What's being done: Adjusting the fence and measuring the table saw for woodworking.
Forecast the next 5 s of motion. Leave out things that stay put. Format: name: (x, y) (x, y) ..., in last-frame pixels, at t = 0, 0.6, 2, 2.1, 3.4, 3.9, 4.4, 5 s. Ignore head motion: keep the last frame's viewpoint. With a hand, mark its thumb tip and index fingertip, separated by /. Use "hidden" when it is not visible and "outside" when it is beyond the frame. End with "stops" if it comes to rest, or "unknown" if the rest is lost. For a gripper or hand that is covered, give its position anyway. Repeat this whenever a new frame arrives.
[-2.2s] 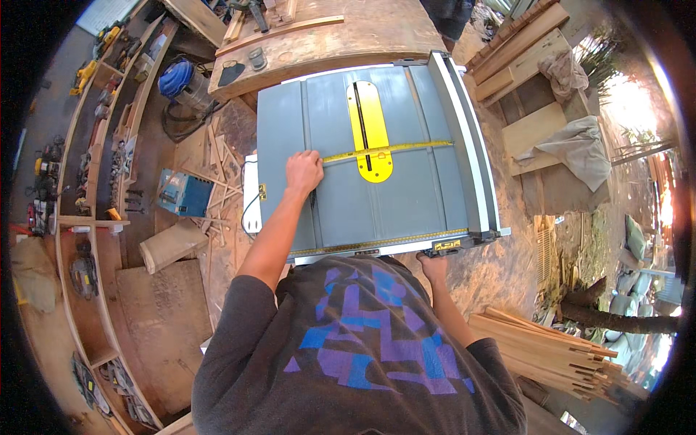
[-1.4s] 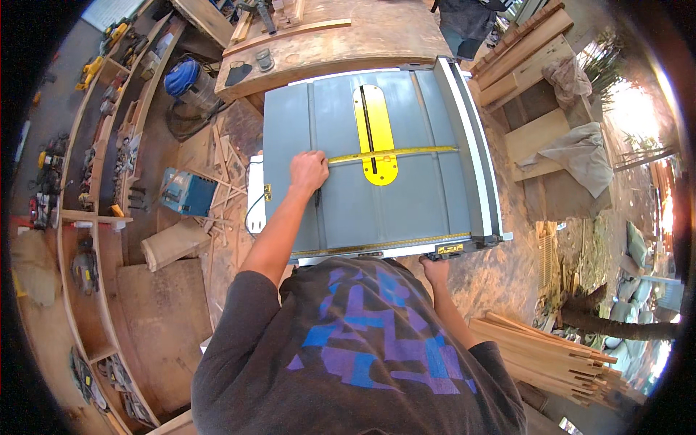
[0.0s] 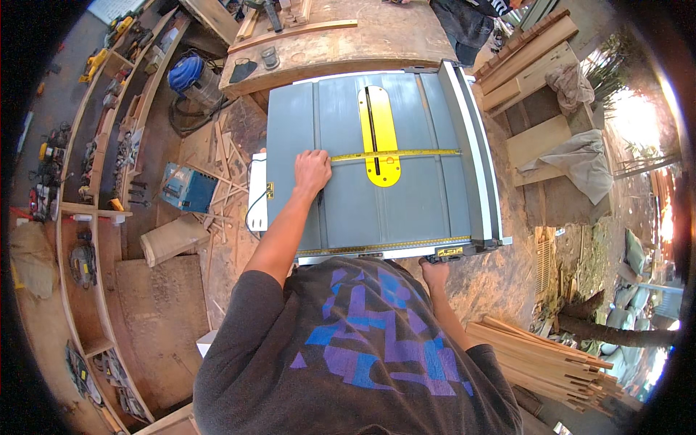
yellow tape measure: (386, 153) (386, 153) (386, 153) (386, 154) (380, 154) (378, 142) (379, 138) (394, 127)
left hand: (327, 158)/(324, 160) (327, 158)/(325, 160) (328, 158)/(325, 160) (327, 158)/(324, 160) (326, 158)/(323, 159) (327, 148)/(323, 147) (321, 156)/(310, 145) (315, 142)/(308, 133)
right hand: (424, 259)/(432, 259) (422, 260)/(433, 258) (424, 261)/(428, 257) (423, 260)/(428, 258) (460, 143)/(458, 142) (464, 133)/(460, 133) (466, 129)/(465, 127) (465, 120)/(466, 118)

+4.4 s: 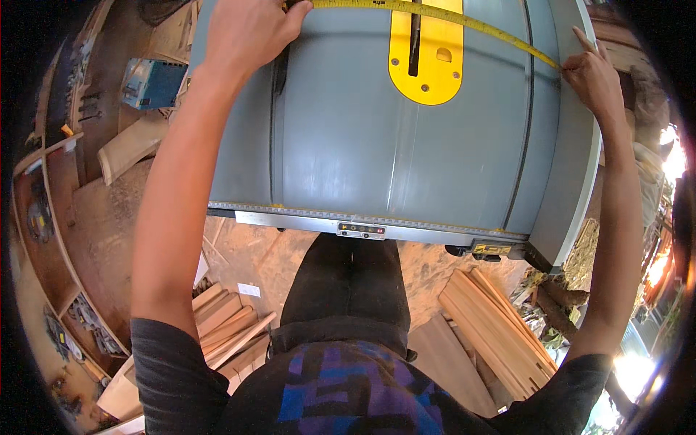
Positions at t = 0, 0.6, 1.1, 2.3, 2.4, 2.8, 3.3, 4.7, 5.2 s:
yellow tape measure: (424, 10) (462, 1) outside outside outside outside outside (429, 27) (428, 28)
left hand: (288, 22)/(272, 3) outside outside outside outside outside outside (305, 18)/(293, 17) (307, 19)/(295, 19)
right hand: (574, 69)/(572, 64) (576, 57)/(575, 53) (576, 59)/(575, 55) (457, 264)/(463, 245) (452, 260)/(457, 245) (435, 241)/(444, 234) (435, 240)/(450, 229) (436, 242)/(444, 232) (441, 237)/(452, 227)

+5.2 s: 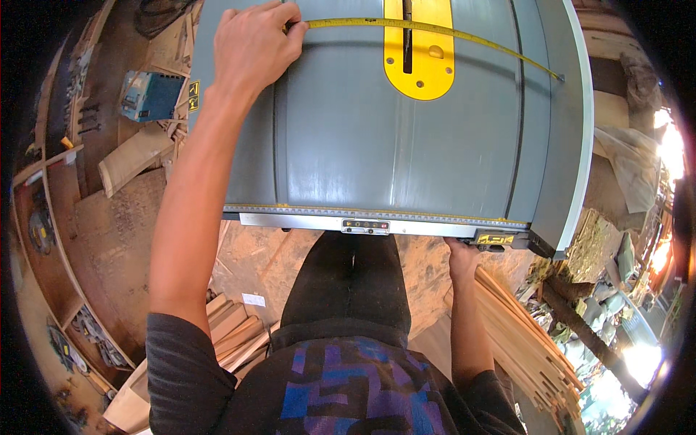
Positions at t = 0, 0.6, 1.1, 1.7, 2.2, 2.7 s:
yellow tape measure: (420, 26) (422, 26) (422, 25) (430, 31) (438, 38) (583, 272)
left hand: (305, 22)/(293, 22) (305, 20)/(293, 21) (304, 21)/(292, 21) (302, 22)/(292, 21) (291, 29)/(284, 30) (532, 282)/(535, 256)
right hand: (445, 233)/(455, 223) (443, 236)/(448, 227) (443, 235)/(452, 225) (513, 231)/(509, 220) (488, 201)/(479, 198) (520, 332)/(523, 278)

